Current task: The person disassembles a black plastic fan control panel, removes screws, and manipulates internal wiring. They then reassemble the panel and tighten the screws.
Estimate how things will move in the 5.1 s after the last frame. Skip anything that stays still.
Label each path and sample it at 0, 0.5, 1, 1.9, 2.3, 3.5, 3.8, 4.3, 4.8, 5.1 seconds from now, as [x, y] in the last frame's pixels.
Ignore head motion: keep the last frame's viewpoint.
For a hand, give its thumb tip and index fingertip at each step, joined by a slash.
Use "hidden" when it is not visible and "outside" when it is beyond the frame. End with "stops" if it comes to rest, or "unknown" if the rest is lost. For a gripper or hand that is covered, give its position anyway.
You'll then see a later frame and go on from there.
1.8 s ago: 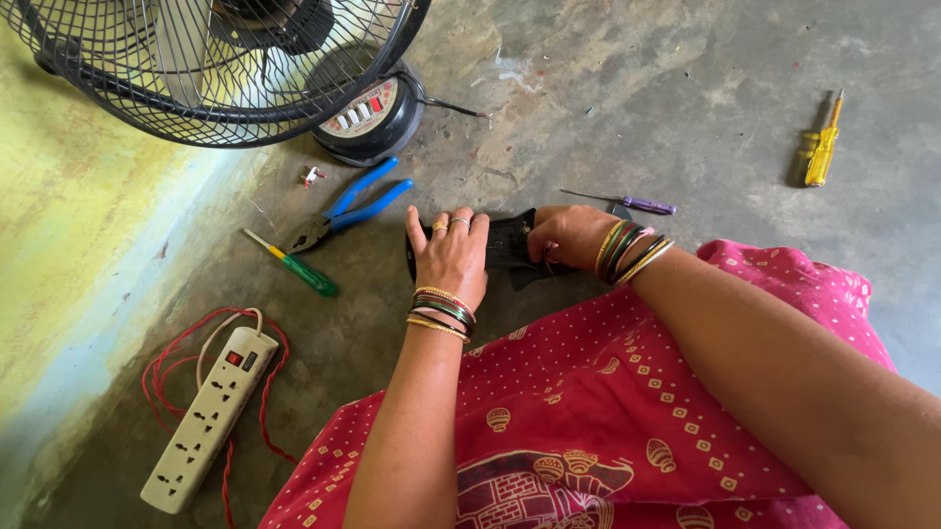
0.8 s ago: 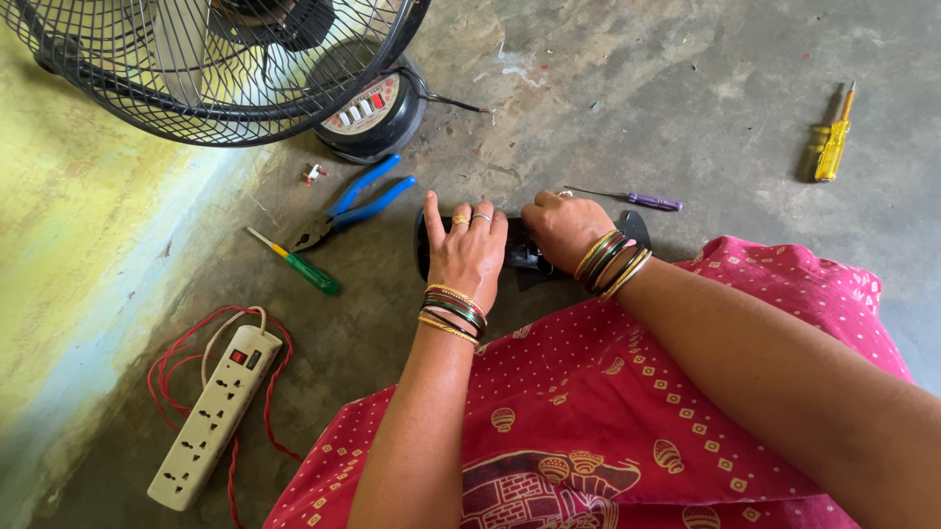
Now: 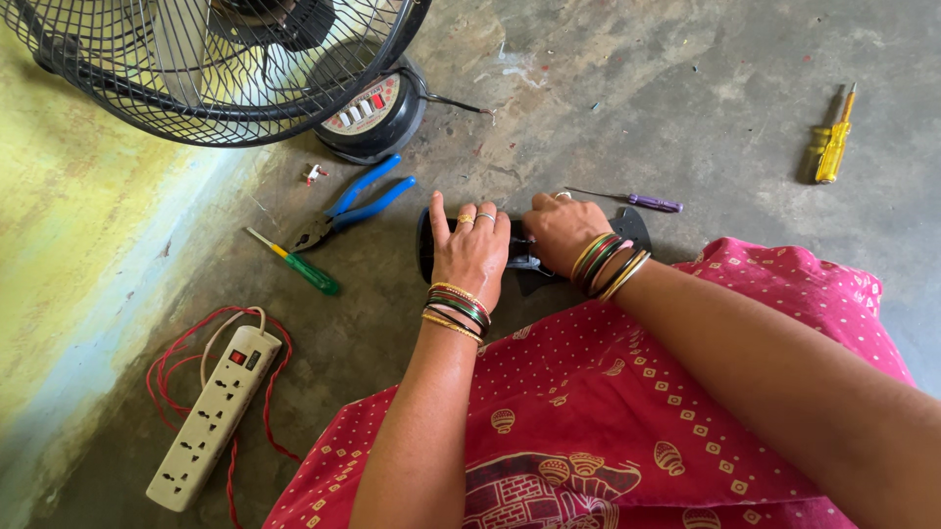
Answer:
black plastic fan housing: [491, 245] [493, 248] [492, 249] [498, 256] [498, 256] [504, 255] [505, 256] [508, 261] [497, 274] [496, 274]
left hand: [488, 244]/[497, 219] [492, 238]/[497, 228] [486, 243]/[491, 223] [493, 256]/[499, 232] [504, 276]/[499, 233] [510, 288]/[493, 235] [511, 288]/[491, 237] [501, 253]/[503, 250] [516, 251]/[514, 251] [516, 253]/[512, 251]
right hand: [536, 239]/[534, 230] [537, 231]/[539, 227] [534, 235]/[533, 230] [541, 238]/[542, 234] [541, 239]/[544, 235] [618, 274]/[593, 210] [610, 244]/[591, 208] [558, 226]/[554, 219] [539, 238]/[537, 240] [541, 244]/[538, 249]

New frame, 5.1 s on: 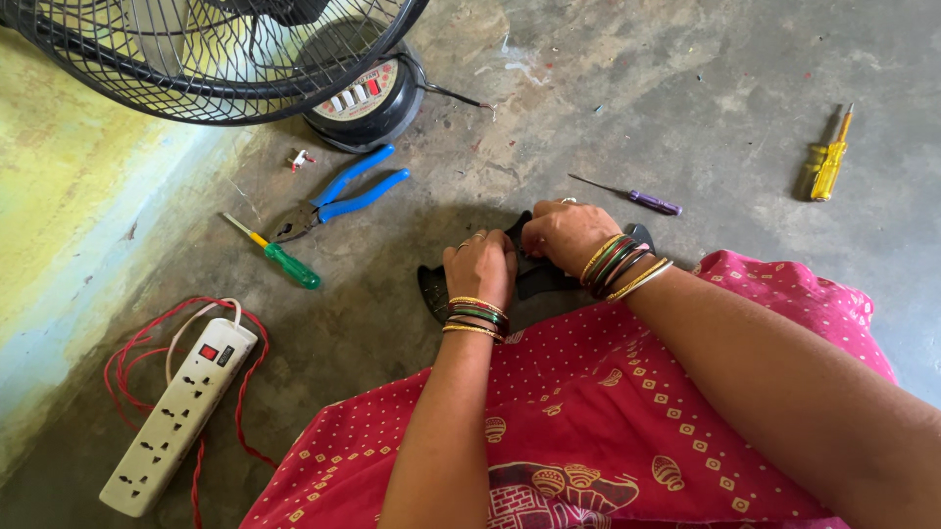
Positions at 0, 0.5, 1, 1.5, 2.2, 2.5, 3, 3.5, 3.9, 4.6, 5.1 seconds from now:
black plastic fan housing: [488, 273] [486, 275] [486, 276] [486, 275] [486, 277] [485, 275] [485, 277] [488, 264] [484, 261] [498, 251] [496, 254]
black plastic cover plate with label: [603, 254] [603, 254] [603, 254] [603, 254] [603, 254] [603, 254] [603, 254] [605, 259] [600, 250] [545, 211] [505, 220]
left hand: [510, 253]/[506, 250] [510, 253]/[509, 254] [512, 258]/[509, 253] [514, 257]/[508, 253] [516, 258]/[509, 255] [517, 260]/[509, 254] [514, 260]/[510, 258] [491, 303]/[462, 232] [486, 299]/[464, 237] [505, 292]/[464, 238] [509, 270]/[479, 242]
right hand: [537, 246]/[533, 250] [536, 247]/[530, 250] [532, 246]/[533, 250] [535, 259]/[533, 259] [534, 242]/[536, 242] [529, 243]/[529, 240] [539, 245]/[534, 238] [617, 279]/[593, 219] [617, 250]/[599, 210] [581, 194]/[563, 170] [556, 205]/[518, 186]

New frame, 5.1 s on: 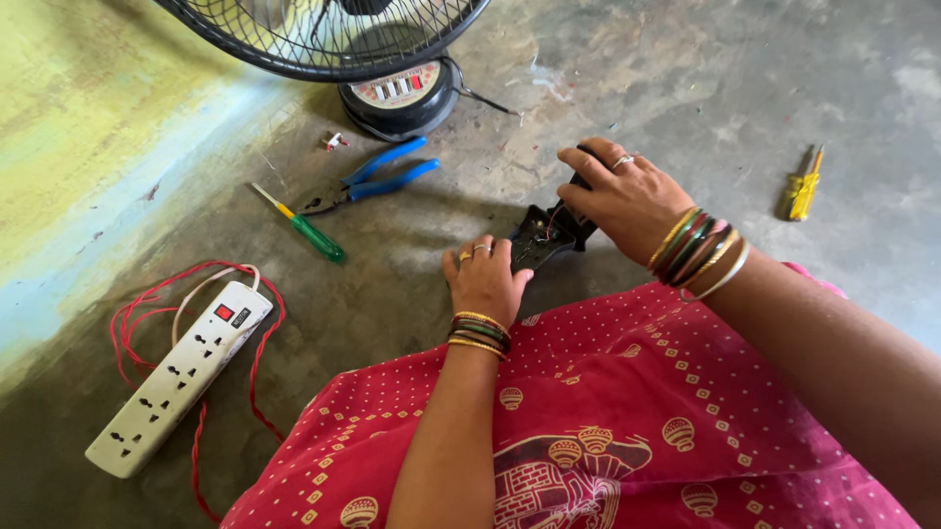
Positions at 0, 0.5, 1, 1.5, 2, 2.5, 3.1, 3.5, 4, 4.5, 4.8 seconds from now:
black plastic fan housing: [519, 257] [512, 277] [546, 290] [519, 299] [544, 280] [552, 285] [569, 281] [570, 279] [565, 277] [559, 277] [558, 276]
black plastic cover plate with label: [582, 197] [610, 192] [586, 189] [508, 184] [463, 235] [473, 261] [482, 265] [487, 265] [481, 267] [474, 264] [476, 260]
left hand: [529, 274]/[504, 244] [516, 263]/[500, 236] [560, 230]/[542, 191] [492, 210]/[481, 220] [471, 263]/[454, 268] [502, 290]/[458, 224] [489, 305]/[477, 243] [498, 303]/[482, 240] [494, 302]/[472, 244] [492, 297]/[468, 239] [496, 294]/[471, 233]
right hand: [595, 208]/[565, 187] [621, 188]/[599, 142] [590, 184]/[595, 149] [524, 289]/[553, 267] [564, 253]/[557, 252] [562, 261]/[559, 261] [535, 274]/[528, 267] [521, 281]/[523, 275] [520, 287]/[517, 278] [526, 283]/[517, 274] [528, 275]/[516, 266]

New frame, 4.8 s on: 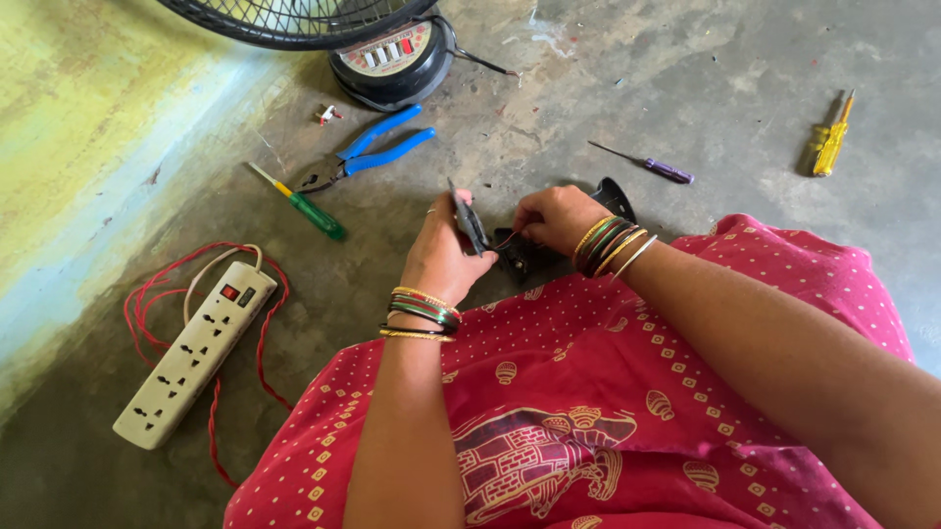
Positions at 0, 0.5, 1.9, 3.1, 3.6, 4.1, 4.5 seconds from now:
black plastic cover plate with label: [469, 222] [471, 218] [469, 223] [490, 223] stops
left hand: [494, 256]/[464, 195] [494, 255]/[463, 193] [492, 255]/[463, 198] [508, 255]/[480, 195] stops
right hand: [530, 234]/[518, 226] [530, 237]/[523, 231] [549, 246]/[546, 239] [554, 241]/[545, 239] [546, 248]/[542, 243] [536, 249]/[533, 247] [537, 257]/[536, 250]

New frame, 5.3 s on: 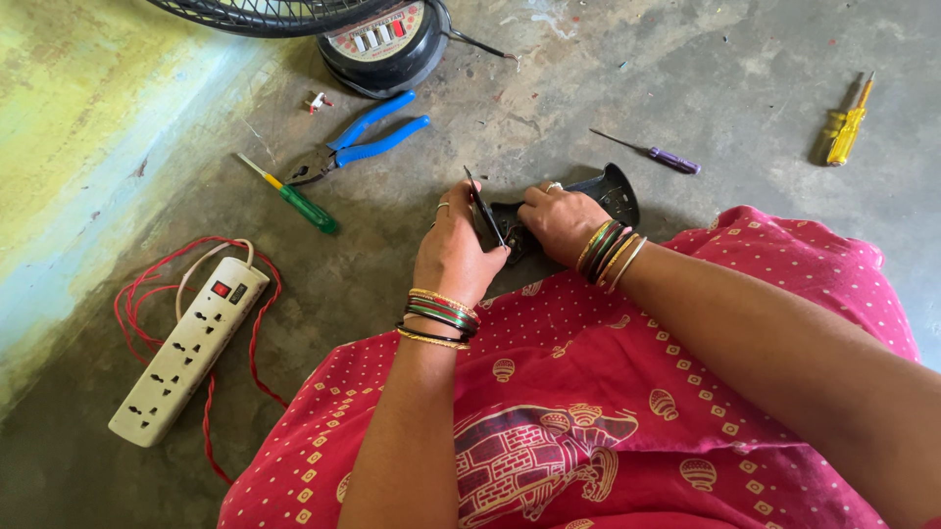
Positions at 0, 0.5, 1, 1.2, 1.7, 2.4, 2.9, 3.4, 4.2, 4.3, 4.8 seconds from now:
right hand: [536, 228]/[531, 220] [533, 232]/[534, 227] [534, 242]/[532, 221] [528, 240]/[527, 232] [524, 245]/[522, 235] [526, 233]/[525, 226] [530, 230]/[531, 223] [526, 237]/[528, 231] [520, 239]/[523, 230] [519, 238]/[524, 229] [521, 248]/[515, 233]

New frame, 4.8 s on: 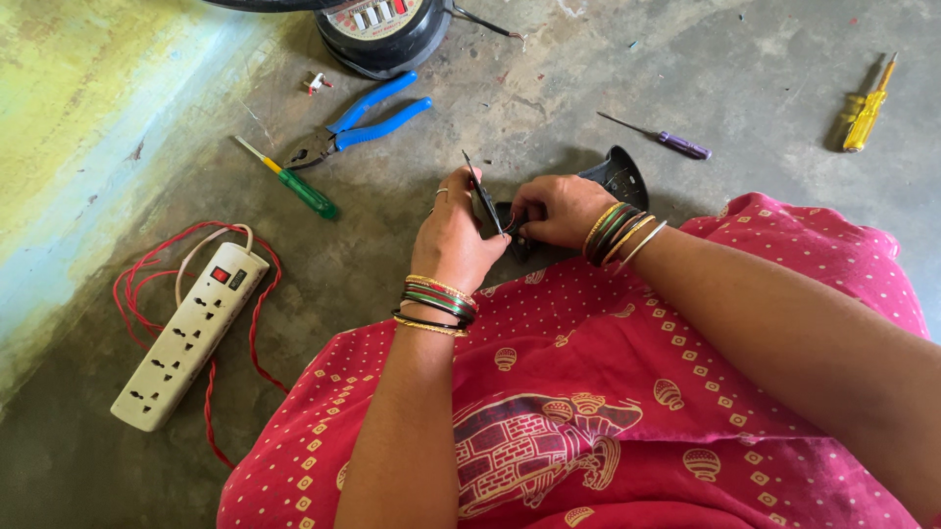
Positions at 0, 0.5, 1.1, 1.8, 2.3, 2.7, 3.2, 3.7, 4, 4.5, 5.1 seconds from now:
right hand: [525, 233]/[519, 217] [525, 227]/[522, 218] [527, 230]/[520, 219] [527, 236]/[524, 226] [526, 233]/[523, 224] [531, 216]/[523, 211] [525, 231]/[523, 225] [522, 222]/[520, 214] [521, 229]/[521, 220] [524, 233]/[520, 219] [608, 175]/[622, 148]

